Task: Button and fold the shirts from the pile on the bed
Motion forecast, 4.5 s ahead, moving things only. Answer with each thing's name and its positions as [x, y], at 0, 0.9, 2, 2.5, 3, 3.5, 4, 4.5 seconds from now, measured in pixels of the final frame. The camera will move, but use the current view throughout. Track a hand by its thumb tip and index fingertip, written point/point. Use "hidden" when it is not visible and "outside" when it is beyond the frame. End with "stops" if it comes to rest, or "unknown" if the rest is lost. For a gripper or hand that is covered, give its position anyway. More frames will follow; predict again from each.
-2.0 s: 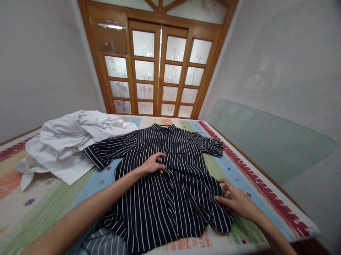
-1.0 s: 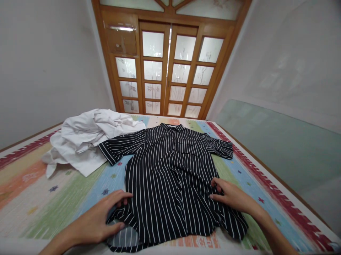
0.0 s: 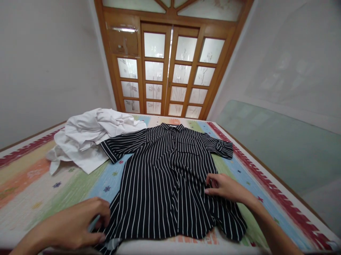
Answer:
black shirt with white stripes: [171, 171] [171, 164] [169, 164] [171, 162] stops
right hand: [205, 190]/[208, 187] [173, 137]/[171, 136] [175, 129]/[174, 130] [175, 130]/[174, 130] [174, 129]/[176, 128] stops

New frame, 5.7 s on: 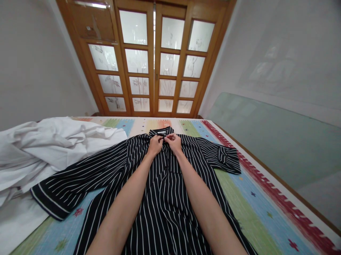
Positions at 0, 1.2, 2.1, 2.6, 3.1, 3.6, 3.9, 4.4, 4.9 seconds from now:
left hand: [162, 139]/[165, 138] [159, 140]/[161, 141] [159, 138]/[155, 137] [147, 138]/[146, 135] [151, 146]/[143, 136] [140, 144]/[137, 137] [142, 140]/[139, 134] [145, 139]/[149, 137] [159, 148]/[157, 148]
right hand: [165, 138]/[167, 137] [167, 139]/[165, 138] [163, 137]/[166, 132] [170, 140]/[174, 135] [172, 143]/[183, 139] [193, 148]/[198, 141] [191, 145]/[197, 139] [191, 145]/[197, 139] [163, 149]/[164, 150]

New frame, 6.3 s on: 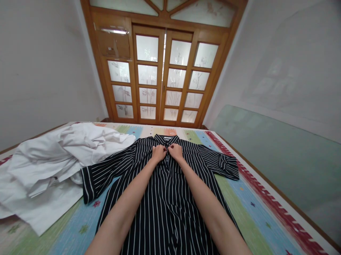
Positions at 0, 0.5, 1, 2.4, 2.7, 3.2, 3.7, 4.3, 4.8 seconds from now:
left hand: [166, 151]/[166, 153] [165, 148]/[167, 148] [166, 148]/[167, 148] [166, 149]/[167, 150] [164, 150]/[165, 148] [161, 152]/[164, 151] [161, 151]/[164, 150] [163, 153]/[162, 148] [159, 152]/[163, 152]
right hand: [170, 148]/[168, 149] [170, 147]/[167, 149] [170, 147]/[167, 148] [169, 148]/[168, 150] [170, 148]/[168, 149] [172, 150]/[168, 145] [166, 146]/[163, 143] [171, 150]/[165, 145] [166, 156]/[168, 156]

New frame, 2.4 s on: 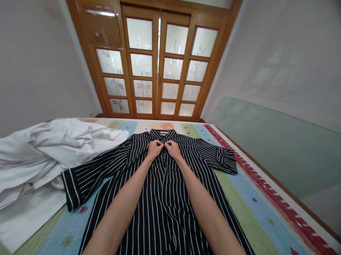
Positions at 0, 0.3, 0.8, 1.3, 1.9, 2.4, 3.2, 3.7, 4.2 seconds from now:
left hand: [162, 145]/[163, 146] [160, 146]/[161, 144] [157, 148]/[160, 147] [157, 147]/[160, 146] [159, 149]/[158, 144] [155, 148]/[159, 148] [163, 153]/[165, 153] [163, 153]/[165, 152] [166, 151]/[166, 153]
right hand: [166, 144]/[164, 146] [166, 144]/[165, 145] [169, 146]/[164, 141] [163, 141]/[160, 138] [167, 146]/[162, 141] [162, 152]/[164, 152] [167, 150]/[164, 152] [167, 150]/[164, 150] [165, 152]/[165, 151]

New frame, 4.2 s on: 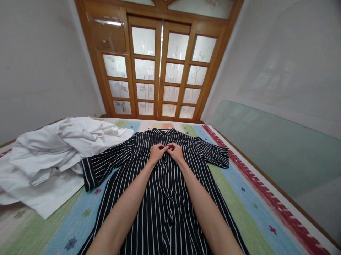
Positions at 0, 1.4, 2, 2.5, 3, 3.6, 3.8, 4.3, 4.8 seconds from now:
left hand: [167, 147]/[167, 149] [164, 148]/[166, 149] [161, 151]/[164, 151] [162, 163]/[165, 160] [162, 161]/[166, 161] [165, 161]/[166, 159] [165, 160]/[164, 158] [166, 160]/[164, 160] [168, 160]/[166, 162]
right hand: [166, 148]/[166, 147] [167, 148]/[167, 148] [168, 151]/[165, 150] [165, 159]/[167, 161] [164, 160]/[165, 163] [168, 159]/[166, 161] [168, 159]/[166, 162] [166, 162]/[165, 163] [166, 162]/[165, 162]

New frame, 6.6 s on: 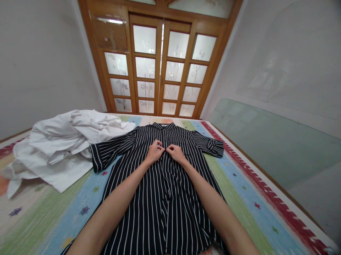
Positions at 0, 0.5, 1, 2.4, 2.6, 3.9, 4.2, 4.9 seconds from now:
black shirt with white stripes: [164, 167] [164, 168] [164, 170] [160, 174] [160, 173] [164, 172] stops
left hand: [164, 150]/[162, 146] [162, 152]/[164, 152] [160, 176]/[160, 167] [157, 169]/[158, 172] [155, 165]/[159, 167] [165, 166]/[166, 167] [166, 166]/[168, 166] [167, 162]/[167, 165]
right hand: [167, 149]/[166, 152] [167, 152]/[164, 150] [172, 178]/[169, 168] [161, 170]/[165, 172] [159, 166]/[164, 168] [166, 165]/[169, 167] stops

